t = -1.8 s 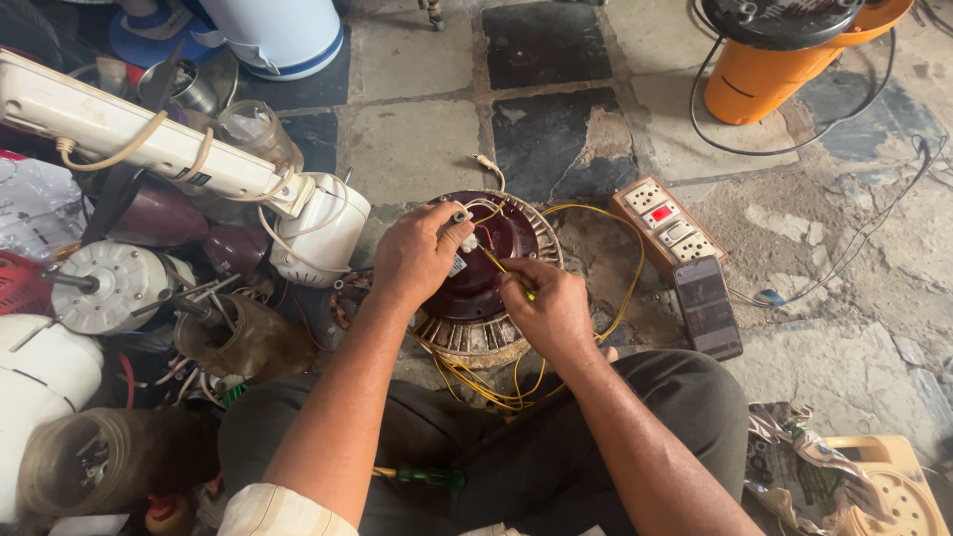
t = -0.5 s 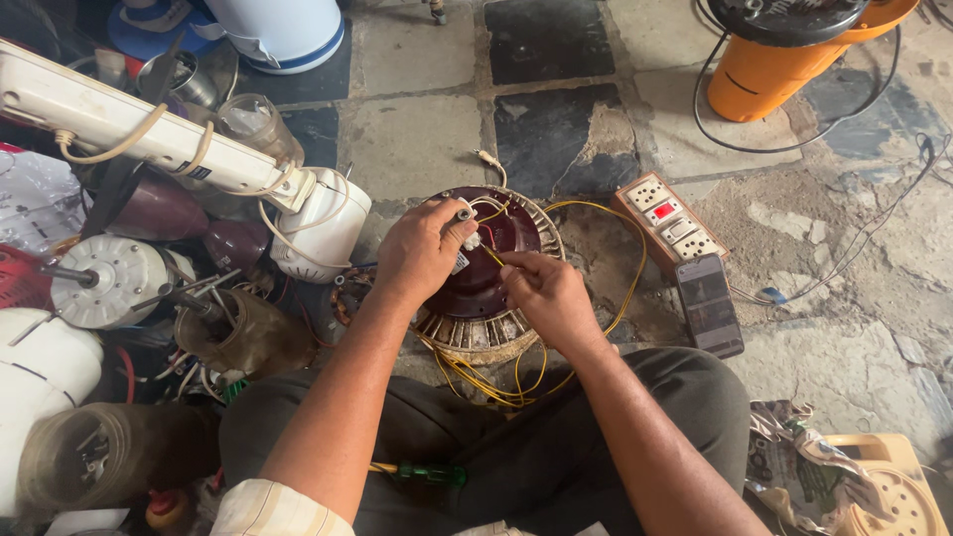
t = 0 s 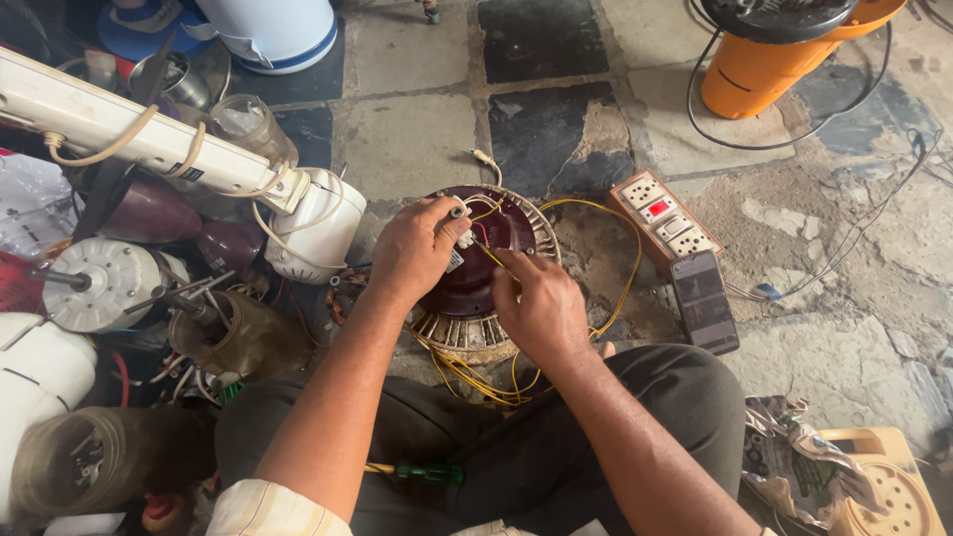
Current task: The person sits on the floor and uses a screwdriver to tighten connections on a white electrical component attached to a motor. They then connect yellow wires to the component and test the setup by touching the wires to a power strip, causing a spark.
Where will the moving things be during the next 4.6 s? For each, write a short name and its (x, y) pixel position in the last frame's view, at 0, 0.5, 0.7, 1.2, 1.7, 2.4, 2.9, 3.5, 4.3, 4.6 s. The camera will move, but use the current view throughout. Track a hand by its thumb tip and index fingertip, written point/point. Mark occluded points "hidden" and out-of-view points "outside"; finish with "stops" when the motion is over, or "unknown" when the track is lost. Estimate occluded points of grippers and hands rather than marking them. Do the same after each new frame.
yellow tester screwdriver: (497, 262) (496, 263) (505, 270) (503, 270) (557, 206) (500, 237) (498, 233) (492, 236) stops
right hand: (500, 275)/(499, 252) (507, 270)/(504, 258) (503, 272)/(504, 257) (500, 277)/(502, 257) (532, 245)/(544, 227) (496, 255)/(485, 233) (490, 248)/(492, 231) stops

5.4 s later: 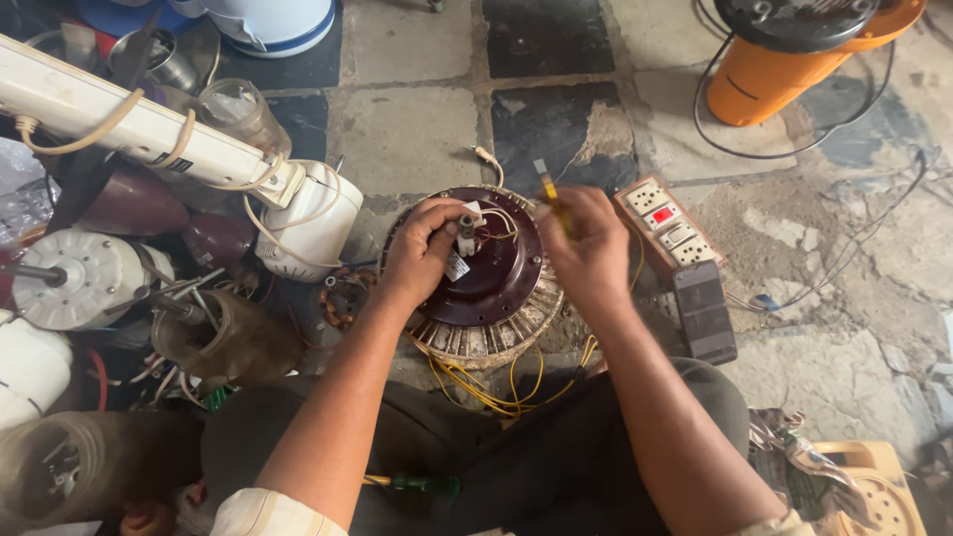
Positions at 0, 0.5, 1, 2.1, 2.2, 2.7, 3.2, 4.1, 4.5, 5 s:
yellow tester screwdriver: (552, 194) (497, 291) (495, 294) (499, 290) (498, 294) (489, 276) stops
left hand: (455, 224)/(470, 216) (483, 255)/(467, 210) stops
right hand: (542, 218)/(540, 201) (499, 306)/(498, 274) (491, 306)/(490, 270) (485, 297)/(495, 279) (486, 299)/(496, 280) (491, 283)/(492, 276) (487, 279)/(487, 282) stops

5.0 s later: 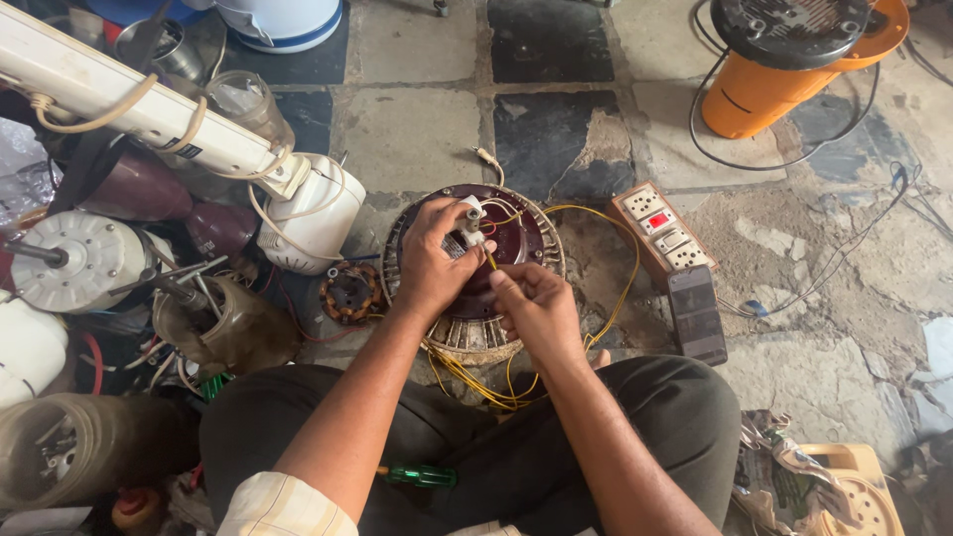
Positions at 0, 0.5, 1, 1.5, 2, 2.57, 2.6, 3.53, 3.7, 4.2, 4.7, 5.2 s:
yellow tester screwdriver: (494, 266) (493, 266) (513, 266) (517, 228) (531, 238) (544, 224) (546, 224) (541, 226) (532, 230) (530, 235) stops
right hand: (496, 273)/(495, 279) (495, 275)/(494, 278) (510, 272)/(504, 273) (500, 242)/(511, 222) (510, 239)/(533, 215) (516, 234)/(533, 231) (517, 235)/(532, 228) (518, 237)/(521, 222) (514, 238)/(518, 223) (506, 239)/(515, 231) (503, 248)/(510, 241) (505, 241)/(515, 234)

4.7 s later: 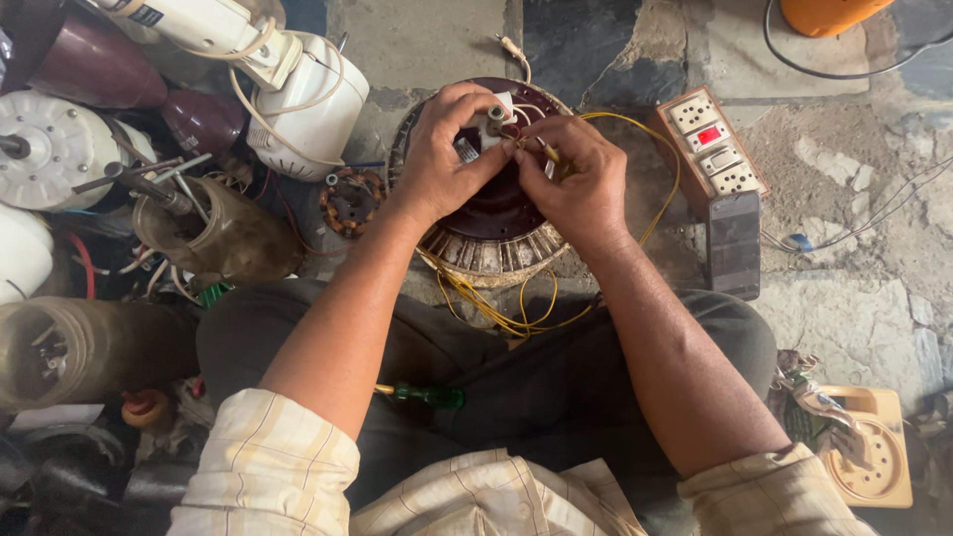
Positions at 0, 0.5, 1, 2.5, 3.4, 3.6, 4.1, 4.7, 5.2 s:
yellow tester screwdriver: (549, 152) (555, 148) (564, 141) (524, 154) (537, 139) (536, 137) (535, 138) (555, 187) (523, 190)
left hand: (510, 150)/(498, 107) (510, 136)/(491, 94) (509, 148)/(487, 95) (487, 172)/(476, 174) (484, 157)/(488, 82) (484, 157)/(487, 82) (485, 156)/(489, 79) (498, 154)/(479, 81) (492, 152)/(476, 79)
right hand: (522, 155)/(532, 146) (525, 147)/(538, 139) (526, 145)/(529, 133) (503, 168)/(505, 151) (512, 158)/(521, 149) (511, 158)/(521, 149) (510, 155)/(519, 146) (558, 194)/(565, 162) (523, 205)/(525, 185)

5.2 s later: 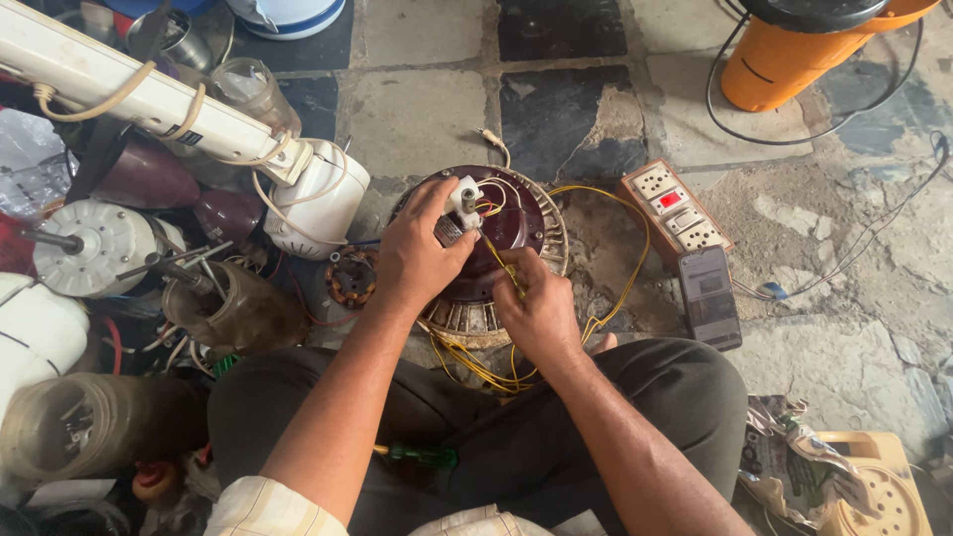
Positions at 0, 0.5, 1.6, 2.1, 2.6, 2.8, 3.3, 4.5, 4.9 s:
yellow tester screwdriver: (502, 264) (493, 256) (497, 257) (513, 207) (513, 212) (514, 213) (511, 216) stops
left hand: (473, 233)/(452, 176) (473, 234)/(453, 177) (473, 235)/(452, 179) (469, 238)/(452, 179) (472, 240)/(456, 180) (472, 239)/(458, 178) (483, 227)/(462, 176) (456, 210)/(464, 174) (453, 211)/(466, 173)
right hand: (502, 276)/(504, 259) (503, 270)/(495, 259) (498, 274)/(505, 261) (501, 232)/(507, 201) (499, 229)/(501, 212) stops

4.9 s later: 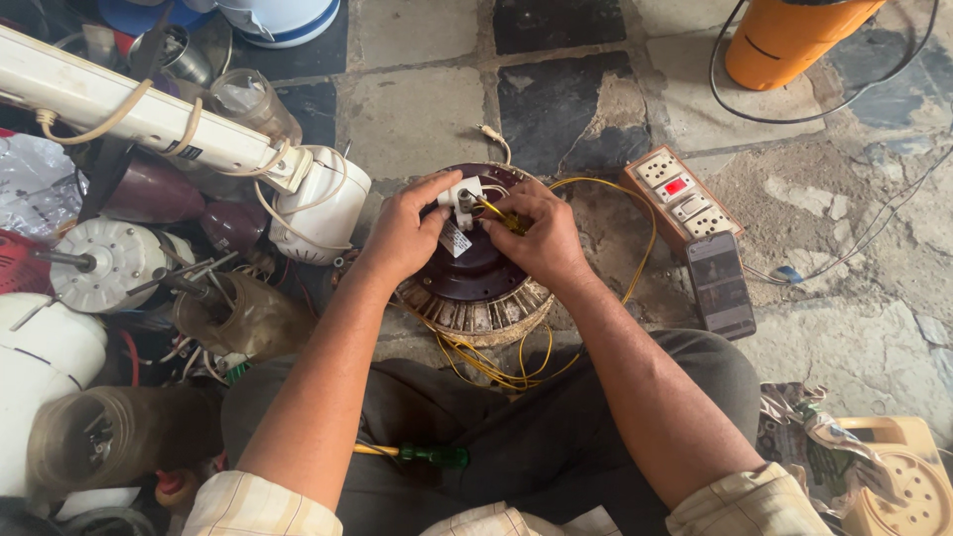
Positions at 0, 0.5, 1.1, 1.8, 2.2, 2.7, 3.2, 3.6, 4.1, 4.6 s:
yellow tester screwdriver: (500, 214) (503, 213) (496, 220) (497, 218) (495, 219) (492, 217) (492, 218) (493, 214) (556, 168) (522, 249)
left hand: (448, 210)/(459, 172) (446, 212)/(451, 171) (474, 238)/(467, 228) (455, 235)/(443, 198) (459, 234)/(457, 172) (459, 232)/(457, 173) (460, 232)/(456, 174) (462, 236)/(455, 177) (468, 236)/(501, 183) (490, 245)/(501, 190)
right hand: (491, 228)/(491, 212) (494, 229)/(494, 218) (488, 238)/(489, 219) (488, 236)/(495, 221) (490, 231)/(502, 221) (487, 229)/(497, 222) (482, 228)/(488, 213) (479, 227)/(486, 209) (564, 188)/(551, 181) (520, 260)/(521, 237)

